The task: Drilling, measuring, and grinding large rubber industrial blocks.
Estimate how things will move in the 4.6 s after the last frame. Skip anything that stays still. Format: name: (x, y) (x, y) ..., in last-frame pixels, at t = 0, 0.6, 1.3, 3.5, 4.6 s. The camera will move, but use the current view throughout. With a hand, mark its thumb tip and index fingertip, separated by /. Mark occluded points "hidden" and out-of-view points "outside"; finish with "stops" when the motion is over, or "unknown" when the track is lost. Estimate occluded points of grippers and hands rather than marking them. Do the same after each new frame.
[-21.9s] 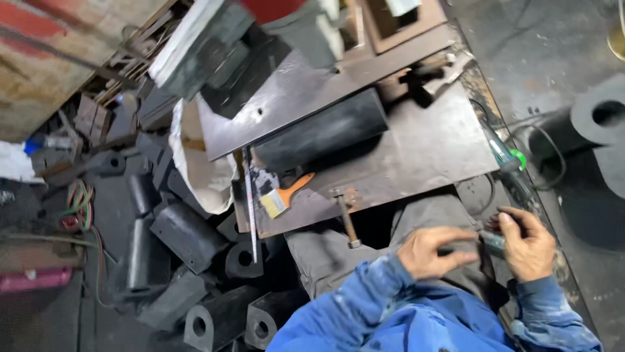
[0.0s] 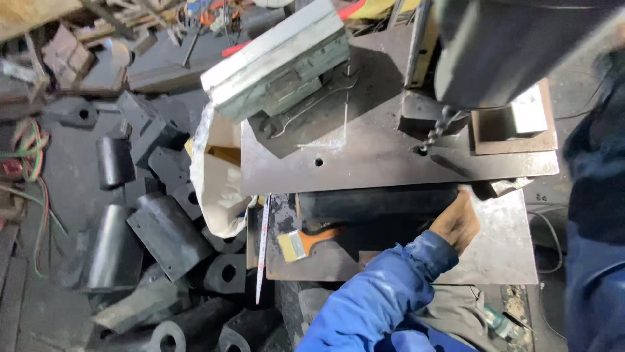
drill feed handle with black knobs: hidden (521, 10) (482, 24) outside (600, 51)
left hand: (466, 217)/(456, 207) (461, 217)/(457, 208) (532, 115)/(598, 57) outside (419, 283)/(419, 264)
right hand: outside/(583, 32) outside/(519, 3) outside/(505, 80) outside outside/(598, 171)

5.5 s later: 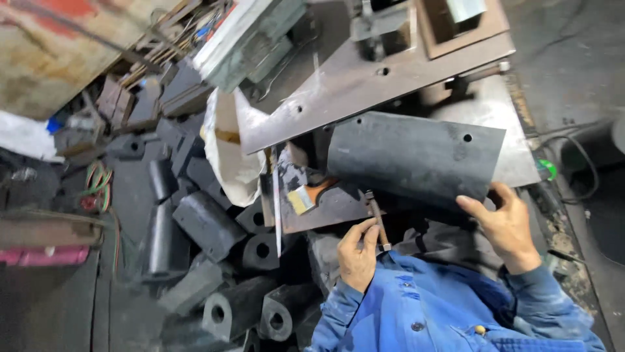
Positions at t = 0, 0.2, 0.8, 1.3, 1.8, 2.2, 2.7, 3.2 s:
large black rubber block with drilled holes: (415, 159) (449, 172) (457, 161) (476, 151) (493, 164) (451, 169) (456, 164) (483, 159)
white measuring tape strip: (277, 203) (277, 203) (277, 203) (277, 203) (277, 203) (277, 203) (275, 200) (244, 221)
left hand: (374, 227)/(371, 219) (377, 203)/(367, 189) (393, 172)/(373, 156) (450, 187)/(442, 157) (357, 176)/(342, 162) (313, 219)/(304, 214) (285, 233)/(278, 236) (280, 290)/(287, 289)
right hand: (461, 201)/(469, 188) (510, 214)/(518, 198) (485, 149)/(532, 111) (519, 152)/(544, 123) (502, 157)/(537, 127) (430, 173)/(431, 155) (419, 154)/(422, 146) (420, 150)/(422, 140)

